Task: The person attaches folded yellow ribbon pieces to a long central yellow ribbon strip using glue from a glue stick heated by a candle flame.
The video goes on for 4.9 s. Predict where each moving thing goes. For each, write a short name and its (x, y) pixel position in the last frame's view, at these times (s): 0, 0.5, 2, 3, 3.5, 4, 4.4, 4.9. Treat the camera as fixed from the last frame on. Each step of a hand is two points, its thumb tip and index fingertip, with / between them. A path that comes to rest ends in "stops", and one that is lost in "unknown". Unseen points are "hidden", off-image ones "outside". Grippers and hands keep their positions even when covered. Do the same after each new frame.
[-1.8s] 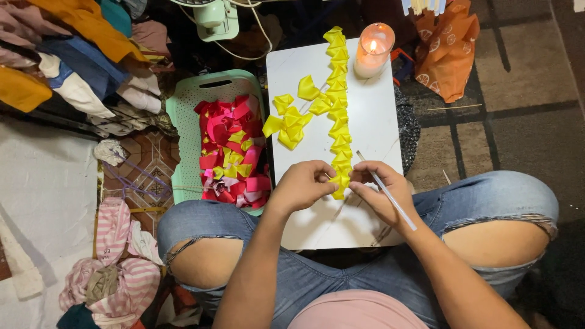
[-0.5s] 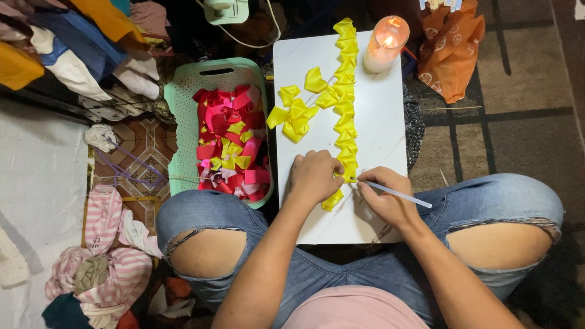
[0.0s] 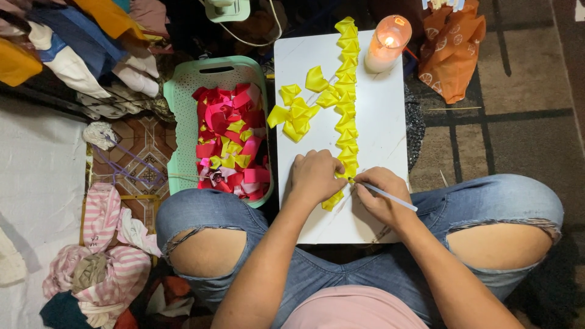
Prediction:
translucent glue stick: (388, 196) (426, 186) (375, 206) (371, 212) (366, 212) (361, 214) (369, 217) (371, 218)
folded yellow ribbon piece: (333, 200) (333, 200) (348, 191) (350, 189) (350, 190) stops
left hand: (343, 178)/(342, 170) (339, 174)/(341, 168) (340, 184)/(339, 183) (342, 185)/(338, 185) (342, 181)/(339, 173) (342, 181)/(340, 173) (346, 180)/(341, 172) (351, 179)/(341, 178)
right hand: (359, 184)/(354, 179) (385, 173)/(384, 169) (360, 193)/(359, 188) (352, 198)/(359, 199) (354, 197)/(358, 195) (354, 199)/(357, 199) (353, 200)/(361, 203) (354, 198)/(361, 203)

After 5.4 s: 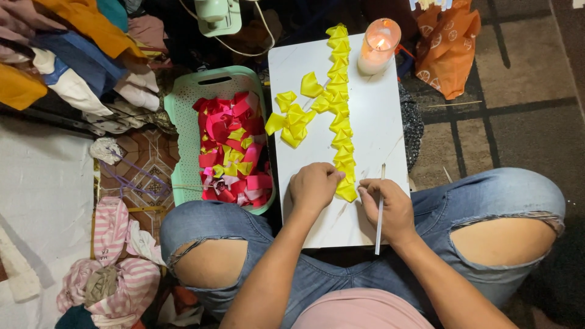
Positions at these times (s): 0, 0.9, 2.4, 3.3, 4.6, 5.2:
translucent glue stick: (380, 209) (368, 231) (445, 43) (456, 139) (423, 159) (396, 166)
folded yellow ribbon piece: (303, 118) (303, 118) (339, 165) (333, 159) (336, 160) (344, 159)
left hand: (338, 172)/(336, 177) (305, 146)/(298, 137) (333, 160)/(331, 153) (330, 154)/(328, 145) (334, 155)/(333, 144) (343, 168)/(343, 153)
right hand: (360, 189)/(368, 196) (339, 205)/(335, 186) (403, 40)/(399, 37) (382, 125)/(395, 124) (374, 135)/(364, 133) (351, 159)/(355, 139)

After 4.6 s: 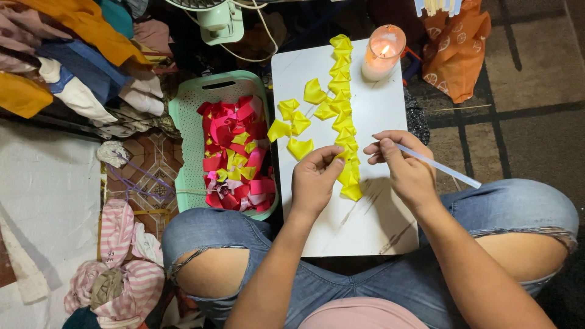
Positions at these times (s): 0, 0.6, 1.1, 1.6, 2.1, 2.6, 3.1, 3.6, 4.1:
translucent glue stick: (434, 164) (406, 170) (407, 174) (416, 169) (411, 167) (407, 169) (398, 169) (391, 171) (445, 156)
folded yellow ribbon piece: (346, 164) (353, 164) (354, 170) (355, 170) (358, 171) (359, 171) (355, 165) (351, 165) (330, 182)
left hand: (342, 159)/(342, 148) (352, 172)/(351, 157) (350, 167)/(353, 158) (348, 169)/(354, 160) (349, 166)/(359, 161) (353, 167)/(355, 163) (353, 162)/(350, 155) (349, 160)/(345, 152) (327, 167)/(328, 163)
right hand: (384, 139)/(374, 137) (360, 163)/(364, 143) (362, 164)/(367, 146) (366, 157)/(366, 144) (361, 166)/(367, 141) (360, 168)/(364, 140) (357, 171)/(365, 136) (355, 169)/(362, 141) (402, 137)/(385, 137)

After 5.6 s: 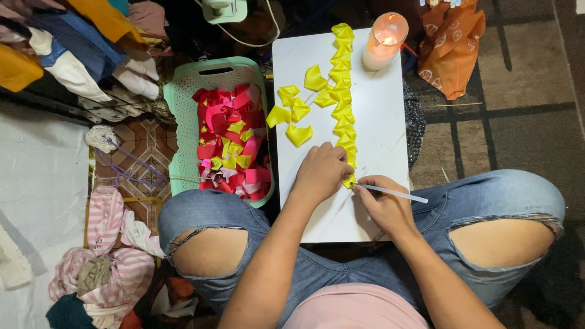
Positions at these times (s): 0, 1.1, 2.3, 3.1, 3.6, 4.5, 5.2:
translucent glue stick: (391, 192) (381, 199) (396, 200) (378, 207) (373, 204) (369, 206) (384, 211)
folded yellow ribbon piece: hidden hidden (315, 180) (348, 197) (347, 195) (346, 195) (352, 195)
left hand: (345, 174)/(350, 173) (352, 174)/(352, 171) (312, 173)/(310, 170) (340, 178)/(345, 176) (340, 177)/(346, 175) (349, 182)/(346, 175) (344, 178)/(348, 178)
right hand: (358, 186)/(359, 181) (348, 191)/(352, 189) (363, 183)/(364, 170) (354, 192)/(367, 181) (353, 189)/(364, 183) (352, 192)/(361, 187) (375, 185)/(386, 189)

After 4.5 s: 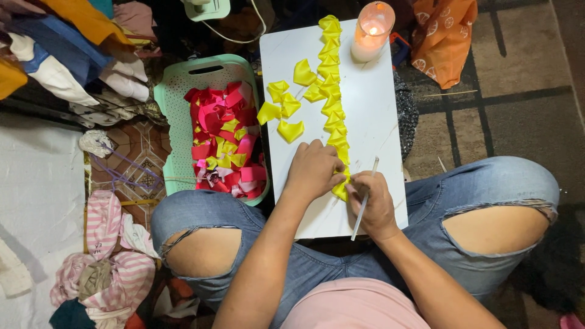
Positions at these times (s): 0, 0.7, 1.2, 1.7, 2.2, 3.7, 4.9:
translucent glue stick: (365, 199) (380, 204) (389, 198) (388, 198) (421, 188) (435, 21) (394, 190)
folded yellow ribbon piece: (341, 189) (347, 189) (342, 186) (346, 173) (344, 178) (344, 178) (343, 185)
folded yellow ribbon piece: (304, 73) (304, 73) (304, 73) (304, 73) (304, 73) (321, 175) hidden
left hand: (344, 176)/(341, 169) (338, 172)/(343, 172) (343, 168)/(335, 158) (350, 155)/(342, 147) (309, 98)/(311, 91) (312, 158)/(307, 157) (338, 180)/(344, 173)
right hand: (348, 186)/(355, 180) (370, 178)/(381, 181) (373, 177)/(387, 177) (374, 175)/(384, 174) (406, 164)/(390, 147) (403, 26)/(396, 27) (357, 187)/(360, 184)

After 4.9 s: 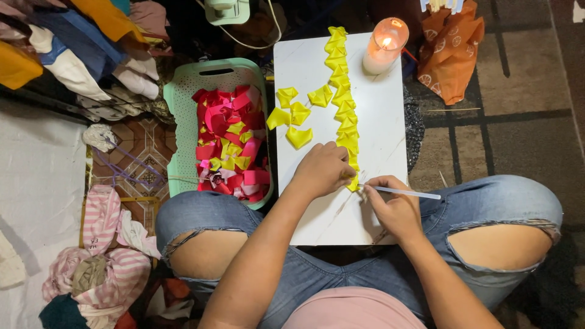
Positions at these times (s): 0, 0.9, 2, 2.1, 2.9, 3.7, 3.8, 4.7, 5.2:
translucent glue stick: (402, 192) (385, 200) (409, 205) (407, 204) (387, 225) (376, 218) (377, 217) (366, 218) (377, 222)
folded yellow ribbon piece: hidden hidden (322, 178) (329, 173) (360, 196) (352, 193) stops
left hand: (347, 180)/(354, 173) (346, 179)/(354, 173) (316, 172)/(318, 169) (324, 178)/(327, 170) (350, 183)/(350, 182) (346, 183)/(352, 180) (346, 182)/(353, 179) (345, 181)/(352, 179) (348, 186)/(353, 180)
right hand: (365, 188)/(368, 185) (357, 193)/(357, 189) (382, 182)/(379, 178) (374, 186)/(382, 173) (362, 205)/(373, 205) (359, 199)/(366, 203) (359, 197)/(364, 201) (354, 203)/(356, 205) (361, 199)/(365, 207)

